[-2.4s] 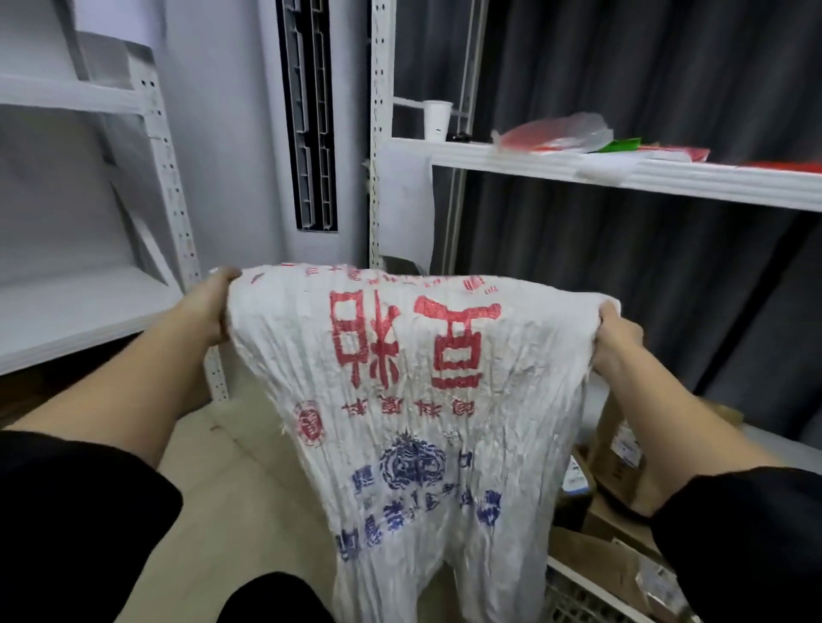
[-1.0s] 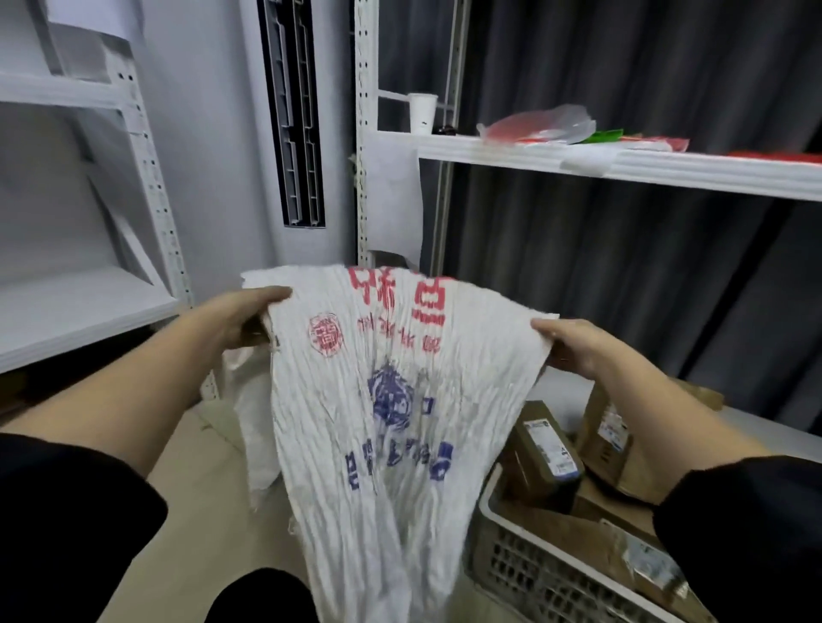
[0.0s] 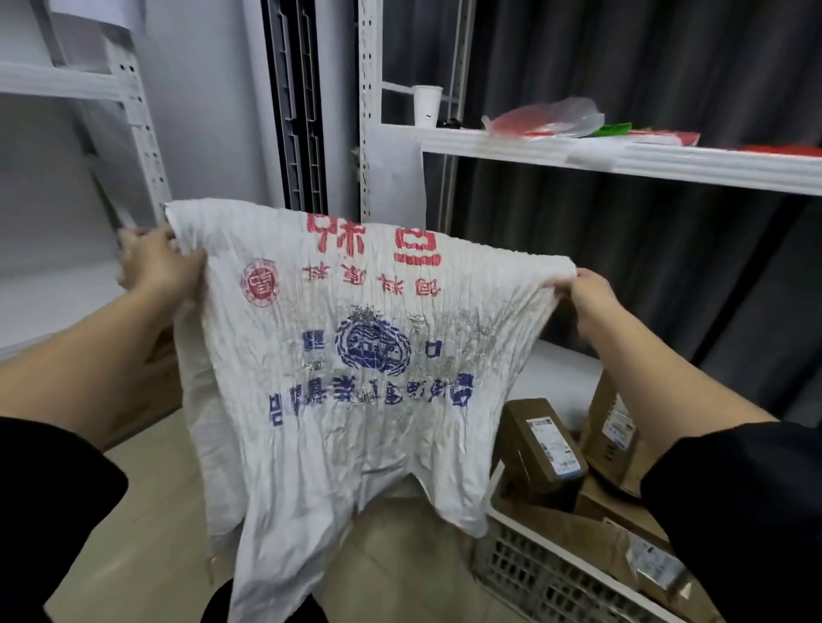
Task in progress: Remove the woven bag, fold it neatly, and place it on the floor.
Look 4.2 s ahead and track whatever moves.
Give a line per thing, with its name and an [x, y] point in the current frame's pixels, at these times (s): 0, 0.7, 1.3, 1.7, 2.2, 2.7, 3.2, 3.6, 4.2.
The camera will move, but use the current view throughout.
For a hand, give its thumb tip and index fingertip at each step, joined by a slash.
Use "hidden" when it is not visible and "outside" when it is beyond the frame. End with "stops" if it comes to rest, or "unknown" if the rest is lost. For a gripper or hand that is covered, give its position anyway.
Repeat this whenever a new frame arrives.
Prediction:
white woven bag with red print: [353, 366] [329, 389] [365, 358] [388, 357] [378, 422] [383, 327] [382, 322] [382, 339] [384, 362]
left hand: [202, 248]/[188, 237] [219, 234]/[215, 222] [242, 264]/[221, 228] [345, 279]/[337, 195] [398, 296]/[338, 238] [350, 200]/[317, 171] [311, 196]/[289, 174] [333, 203]/[331, 193] [345, 204]/[351, 227]
right hand: [555, 288]/[545, 275] [488, 287]/[481, 309] [490, 274]/[522, 255] [433, 275]/[465, 214] [372, 264]/[357, 233] [356, 475]/[377, 436] [398, 398]/[401, 401] [479, 256]/[525, 222] [500, 270]/[525, 253]

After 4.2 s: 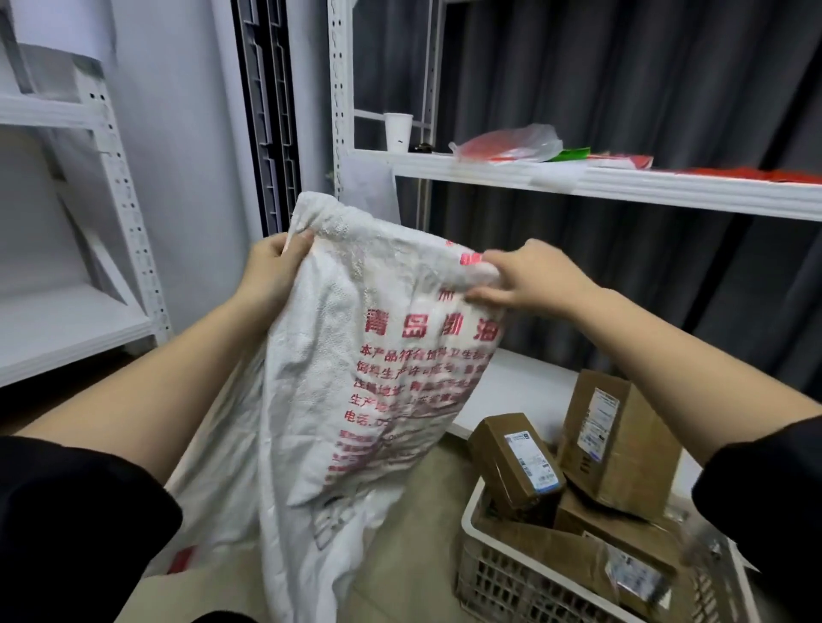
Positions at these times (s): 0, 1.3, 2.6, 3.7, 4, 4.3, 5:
white woven bag with red print: [353, 385] [443, 348] [435, 394] [437, 444] [437, 453] [420, 449] [414, 419]
left hand: [312, 231]/[318, 252] [376, 326]/[369, 304] [324, 284]/[330, 292] [329, 318]/[331, 286] [357, 380]/[354, 316] [337, 352]/[344, 328] [324, 310]/[319, 303]
right hand: [464, 291]/[488, 274] [509, 247]/[499, 242] [536, 291]/[537, 304] [529, 344]/[503, 313] [507, 366]/[496, 322] [491, 382]/[483, 363] [510, 299]/[511, 312]

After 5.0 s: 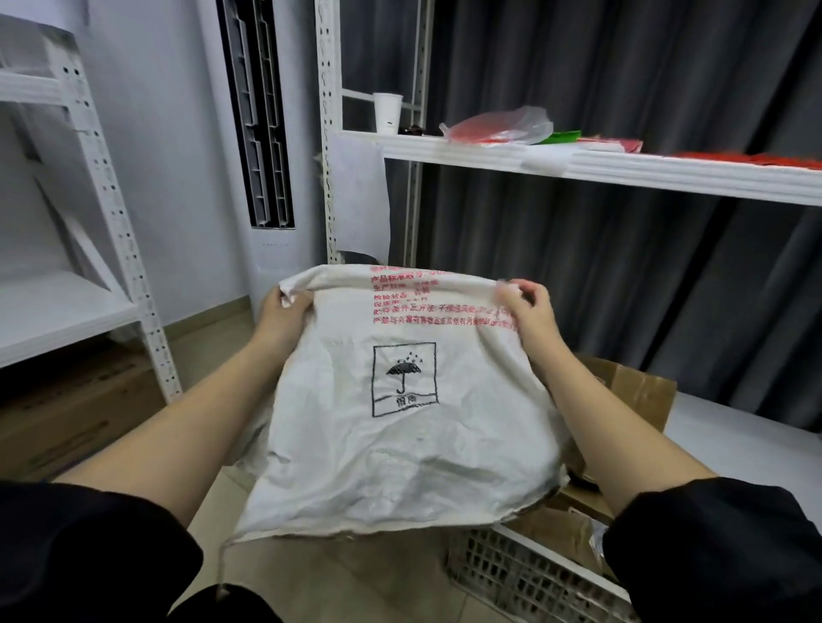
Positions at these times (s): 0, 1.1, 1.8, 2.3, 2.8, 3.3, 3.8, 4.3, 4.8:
white woven bag with red print: [405, 398] [400, 409] [400, 398] [385, 398] [382, 405] [441, 339] [436, 341] [424, 345] [409, 341]
left hand: [313, 291]/[308, 285] [299, 304]/[310, 298] [293, 285]/[295, 290] [283, 285]/[298, 279] [282, 278]/[292, 281] [371, 323]/[318, 290] [393, 326]/[421, 336] [349, 328]/[348, 325] [384, 320]/[391, 318]
right hand: [500, 279]/[500, 292] [469, 319]/[515, 279] [478, 299]/[500, 286] [460, 366]/[457, 351] [429, 372]/[419, 354] [496, 325]/[492, 328] [496, 330]/[497, 336] [519, 345]/[523, 343] [382, 374]/[417, 312]

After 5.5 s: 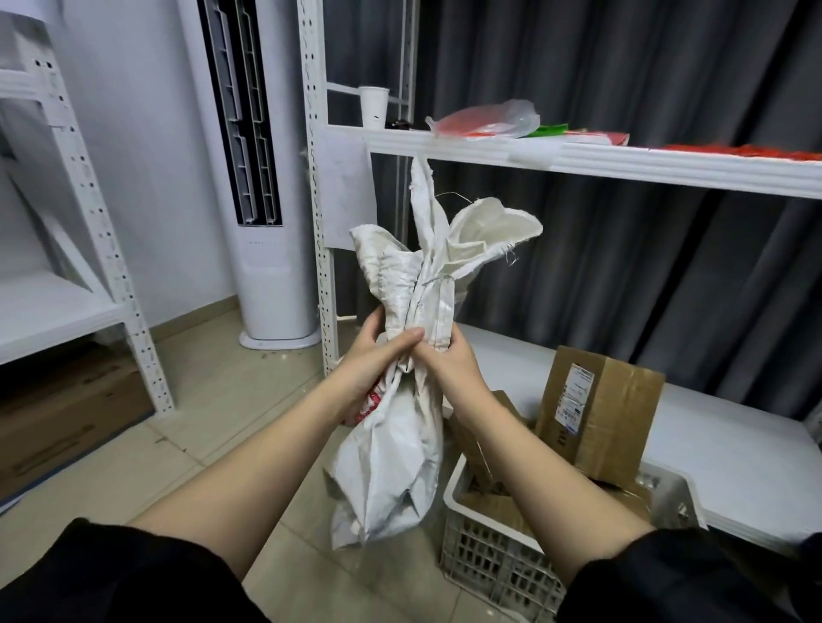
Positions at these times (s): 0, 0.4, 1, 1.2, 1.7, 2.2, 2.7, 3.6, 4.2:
white woven bag with red print: [411, 360] [417, 361] [426, 371] [421, 383] [388, 380] [355, 388] [328, 421] [429, 317] [417, 420]
left hand: [424, 330]/[405, 310] [365, 319]/[380, 317] [266, 297]/[269, 298] [260, 284]/[257, 287] [310, 211]/[317, 219] [312, 223]/[318, 223] [311, 236]/[348, 228] [360, 282]/[361, 296] [302, 325]/[307, 296]
right hand: [410, 334]/[418, 318] [450, 314]/[454, 309] [562, 359]/[569, 353] [554, 368]/[573, 369] [416, 388]/[418, 355] [449, 372]/[475, 322] [386, 405]/[378, 352] [502, 270]/[491, 268] [517, 334]/[517, 331]

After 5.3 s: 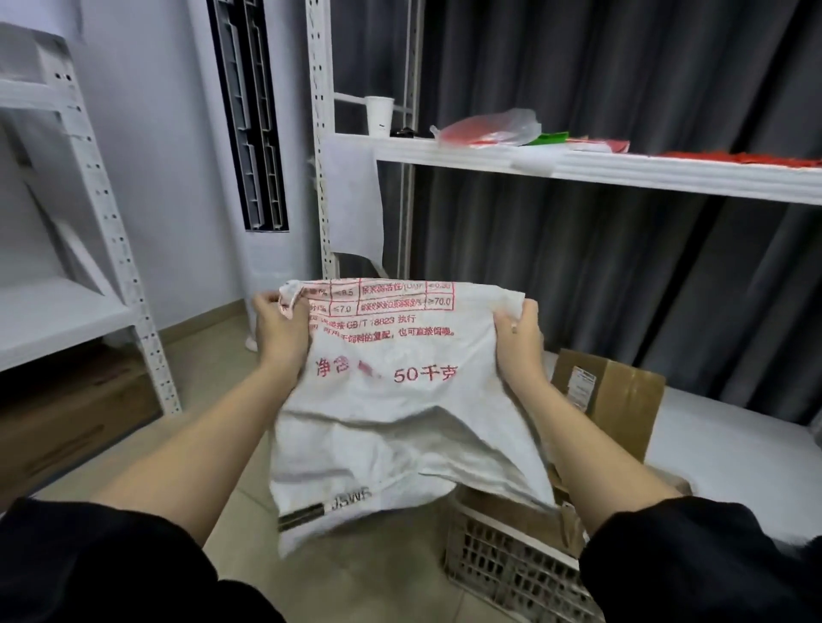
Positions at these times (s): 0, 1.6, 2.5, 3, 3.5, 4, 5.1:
white woven bag with red print: [401, 392] [367, 361] [349, 449] [351, 461] [347, 474] [360, 467] [360, 467]
left hand: [308, 294]/[285, 294] [288, 365]/[300, 367] [296, 446]/[301, 443] [331, 506]/[334, 483] [317, 525]/[305, 533] [315, 521]/[286, 505] [400, 398]/[404, 407]
right hand: [504, 308]/[506, 308] [443, 371]/[439, 374] [389, 447]/[393, 449] [383, 446]/[387, 436] [380, 531]/[383, 480] [367, 508]/[385, 481] [443, 409]/[441, 413]

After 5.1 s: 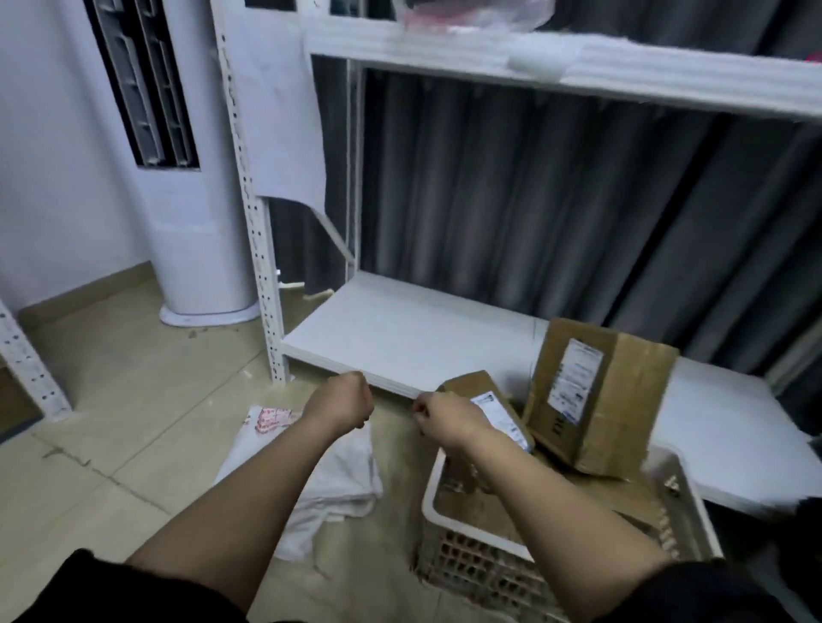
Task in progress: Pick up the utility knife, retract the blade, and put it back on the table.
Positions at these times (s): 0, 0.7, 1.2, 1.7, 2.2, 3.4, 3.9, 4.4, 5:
silver utility knife: hidden outside outside outside outside [802, 541] [719, 396] [688, 392] [646, 407]
left hand: [360, 398]/[366, 410] [778, 498]/[788, 521] outside outside outside outside [740, 457]/[765, 486] [688, 431]/[712, 472] [659, 426]/[697, 465]
right hand: [419, 409]/[415, 412] outside outside outside outside outside [774, 411]/[741, 426] [738, 387]/[701, 410] [676, 412]/[648, 404]

